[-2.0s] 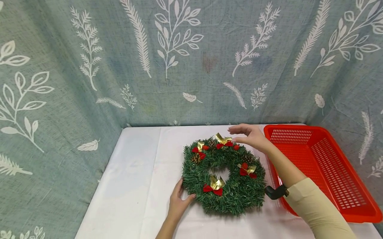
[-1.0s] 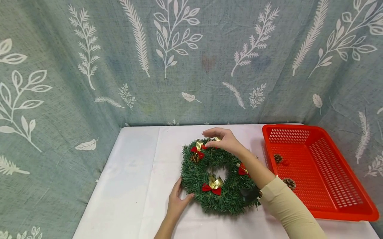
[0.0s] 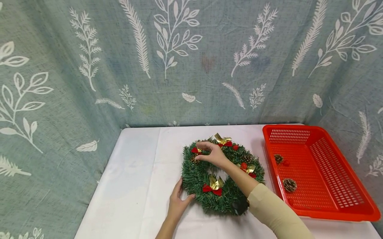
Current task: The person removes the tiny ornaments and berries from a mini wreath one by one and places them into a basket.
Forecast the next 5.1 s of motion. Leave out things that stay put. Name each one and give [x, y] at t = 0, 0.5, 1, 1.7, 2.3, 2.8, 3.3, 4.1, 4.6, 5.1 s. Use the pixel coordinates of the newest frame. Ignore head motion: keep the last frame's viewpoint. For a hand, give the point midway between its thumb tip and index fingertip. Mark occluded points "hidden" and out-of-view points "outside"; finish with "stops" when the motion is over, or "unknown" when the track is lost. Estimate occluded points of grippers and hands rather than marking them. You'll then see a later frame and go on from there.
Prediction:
brown pine cone: [195, 159] [195, 159] [195, 159] [197, 159] [197, 159] [196, 158] [196, 158] [198, 158] [203, 155] [214, 152]
right hand: [190, 150] [187, 155] [187, 157] [188, 159] [188, 159] [188, 158] [188, 158] [189, 158] [195, 155] [205, 152]

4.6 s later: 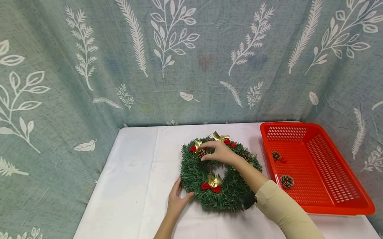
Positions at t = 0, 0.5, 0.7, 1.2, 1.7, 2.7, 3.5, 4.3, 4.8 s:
brown pine cone: [201, 153] [212, 150] [216, 147] [229, 145] [244, 145] [270, 147] [282, 149] [282, 159] [280, 165]
right hand: [193, 154] [203, 150] [208, 148] [219, 146] [234, 146] [259, 148] [273, 149] [274, 159] [272, 163]

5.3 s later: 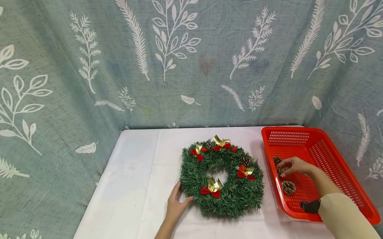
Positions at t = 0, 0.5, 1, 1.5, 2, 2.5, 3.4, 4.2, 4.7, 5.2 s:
right hand: [271, 171] [273, 166] [275, 159] [274, 153] [270, 153] [265, 151] [257, 151] [242, 160] [236, 163] [234, 165]

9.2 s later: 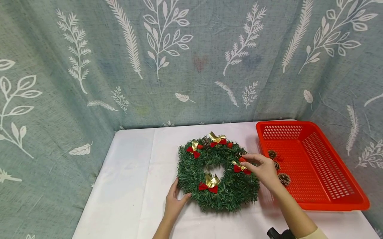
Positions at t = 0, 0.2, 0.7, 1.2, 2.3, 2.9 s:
small red berry: [242, 160] [243, 160] [245, 160] [259, 152] [278, 144] [281, 143]
right hand: [234, 159] [234, 160] [238, 159] [250, 152] [270, 144] [274, 142]

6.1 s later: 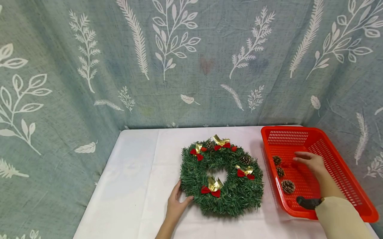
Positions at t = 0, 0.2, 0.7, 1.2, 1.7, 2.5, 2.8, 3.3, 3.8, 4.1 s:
right hand: [284, 156] [284, 153] [286, 146] [283, 143] [278, 143] [275, 143] [273, 142] [268, 142] [256, 145] [251, 147]

